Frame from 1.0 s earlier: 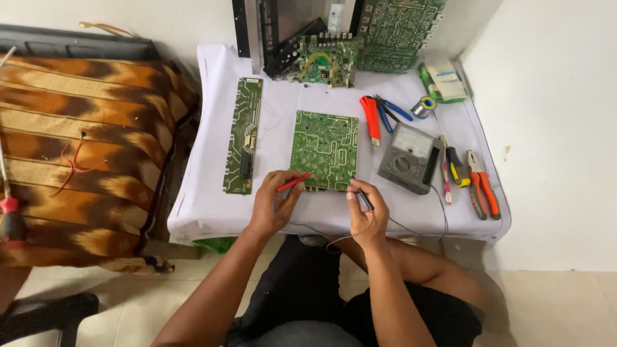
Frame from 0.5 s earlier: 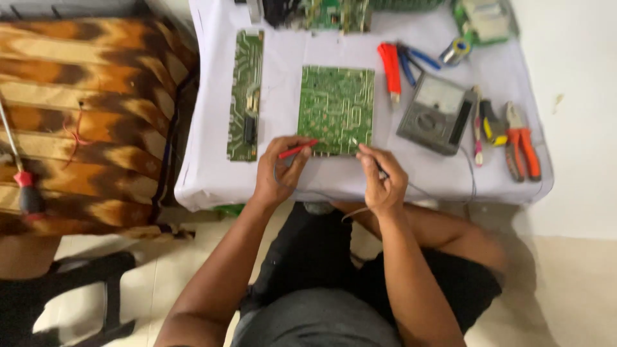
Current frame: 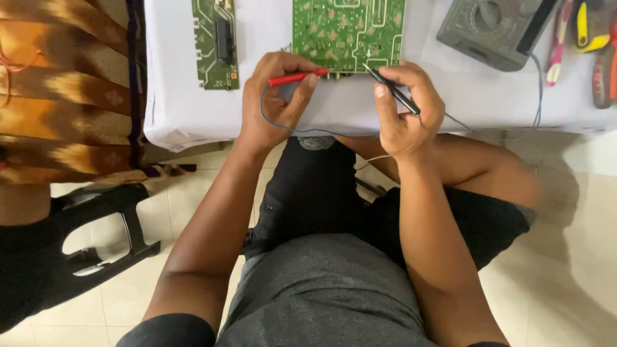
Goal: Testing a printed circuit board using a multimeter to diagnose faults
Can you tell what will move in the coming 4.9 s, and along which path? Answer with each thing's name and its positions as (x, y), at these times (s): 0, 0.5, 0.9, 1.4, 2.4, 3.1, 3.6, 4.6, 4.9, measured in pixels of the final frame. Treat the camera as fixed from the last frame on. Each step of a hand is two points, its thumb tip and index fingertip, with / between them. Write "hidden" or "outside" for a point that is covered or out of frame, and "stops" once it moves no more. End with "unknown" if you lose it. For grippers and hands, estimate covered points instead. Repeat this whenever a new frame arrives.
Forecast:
red multimeter probe: (296, 77) (310, 79) (310, 78) (302, 72) (309, 78) (315, 84) stops
black multimeter probe: (394, 92) (388, 96) (382, 96) (379, 98) (404, 94) (397, 90) stops
square green circuit board: (349, 19) (349, 19) (349, 19) (349, 19) (349, 19) (349, 2) stops
left hand: (312, 75)/(313, 71) (327, 79)/(327, 66) (326, 77)/(327, 67) (316, 71)/(317, 60) (325, 73)/(326, 64) (329, 82)/(333, 73) stops
right hand: (384, 87)/(385, 74) (370, 87)/(374, 79) (365, 88)/(367, 78) (360, 87)/(360, 79) (390, 74)/(392, 69) (385, 74)/(381, 71) stops

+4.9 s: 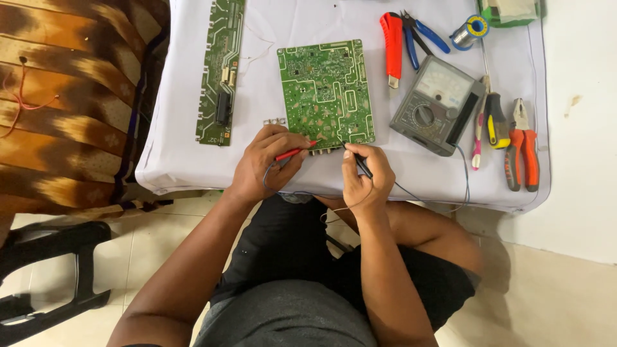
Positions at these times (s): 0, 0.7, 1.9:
red multimeter probe: (294, 151) (286, 157) (271, 124)
black multimeter probe: (361, 162) (365, 165) (373, 146)
left hand: (305, 149)/(307, 146) (301, 153)/(305, 146) (276, 126)/(282, 111)
right hand: (352, 150)/(348, 147) (355, 153)/(351, 146) (357, 138)/(363, 132)

